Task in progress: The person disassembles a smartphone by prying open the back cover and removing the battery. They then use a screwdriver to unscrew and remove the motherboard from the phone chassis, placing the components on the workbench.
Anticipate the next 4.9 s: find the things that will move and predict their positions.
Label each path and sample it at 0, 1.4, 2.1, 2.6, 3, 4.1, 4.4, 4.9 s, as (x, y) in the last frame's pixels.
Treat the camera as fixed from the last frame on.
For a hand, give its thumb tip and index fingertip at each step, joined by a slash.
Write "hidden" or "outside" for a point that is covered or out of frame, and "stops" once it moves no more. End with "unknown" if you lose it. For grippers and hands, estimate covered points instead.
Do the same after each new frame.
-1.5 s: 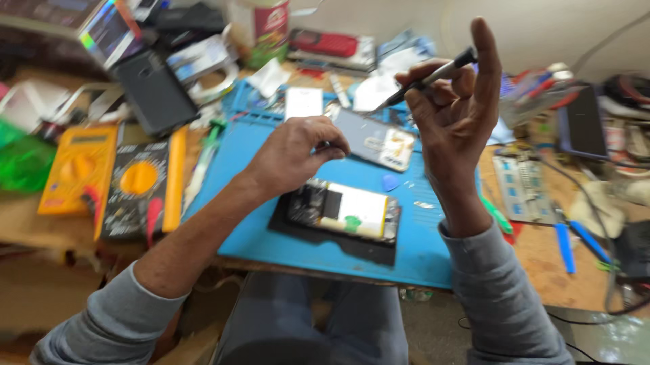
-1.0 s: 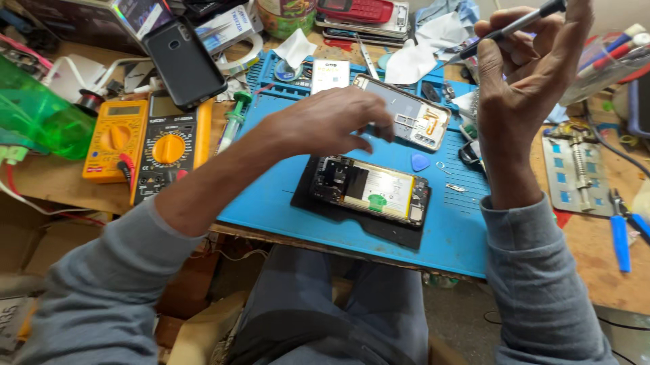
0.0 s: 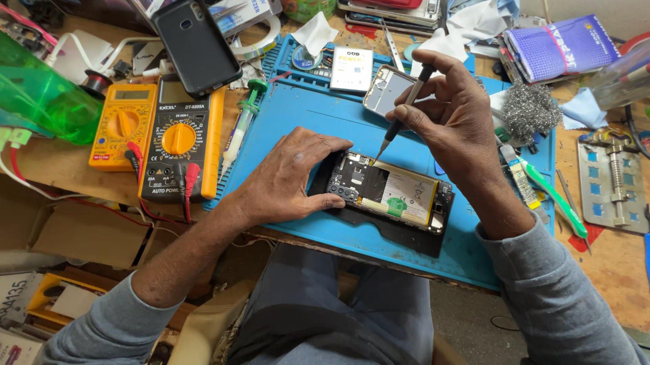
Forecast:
black and silver precision screwdriver: (406, 106) (407, 108) (498, 63) (404, 112) (394, 120) (440, 132) (483, 182) (472, 192)
left hand: (342, 211)/(347, 144) (368, 175)/(364, 163) (393, 161)/(405, 139) (340, 215)/(356, 147) (340, 214)/(356, 146) (335, 215)/(342, 146) (329, 208)/(336, 144) (326, 211)/(334, 149)
right hand: (397, 113)/(416, 56) (403, 108)/(426, 52) (492, 57)/(539, 6) (396, 113)/(414, 60) (389, 115)/(405, 68) (419, 107)/(430, 64) (471, 186)/(471, 156) (438, 197)/(434, 182)

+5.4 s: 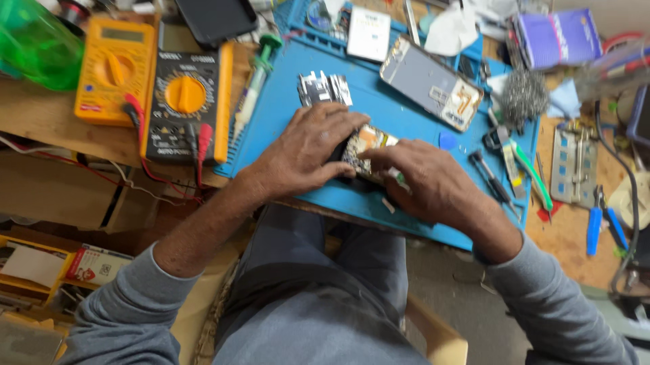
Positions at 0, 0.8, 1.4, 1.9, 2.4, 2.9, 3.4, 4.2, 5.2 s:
black and silver precision screwdriver: (494, 181) (494, 181) (494, 181) (494, 181) (505, 174) (515, 168) (434, 121) (412, 117) (447, 104)
left hand: (352, 172)/(364, 111) (356, 173)/(367, 112) (356, 171)/(364, 96) (355, 172)/(365, 98) (355, 169)/(365, 102) (360, 169)/(384, 112) (355, 172)/(372, 108) stops
right hand: (386, 179)/(367, 154) (370, 161)/(359, 131) (372, 157)/(366, 114) (381, 162)/(367, 117) (443, 157)/(450, 117) (514, 183)/(520, 167) (434, 124)/(448, 102) (410, 120)/(423, 97) (427, 118)/(462, 85)

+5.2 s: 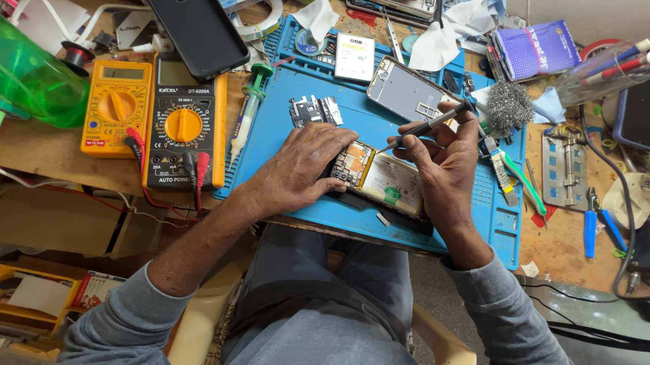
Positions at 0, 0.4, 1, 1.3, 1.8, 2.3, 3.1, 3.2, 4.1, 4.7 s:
black and silver precision screwdriver: (425, 127) (416, 120) (410, 108) (413, 110) (401, 111) (466, 131) (481, 197) stops
right hand: (408, 139)/(439, 108) (403, 130)/(429, 99) (404, 113)/(419, 83) (397, 122)/(424, 82) (395, 115)/(406, 84) (458, 154)/(467, 116) (395, 206)/(392, 171) (395, 206)/(395, 167) (395, 202)/(393, 160) (396, 196)/(402, 193)

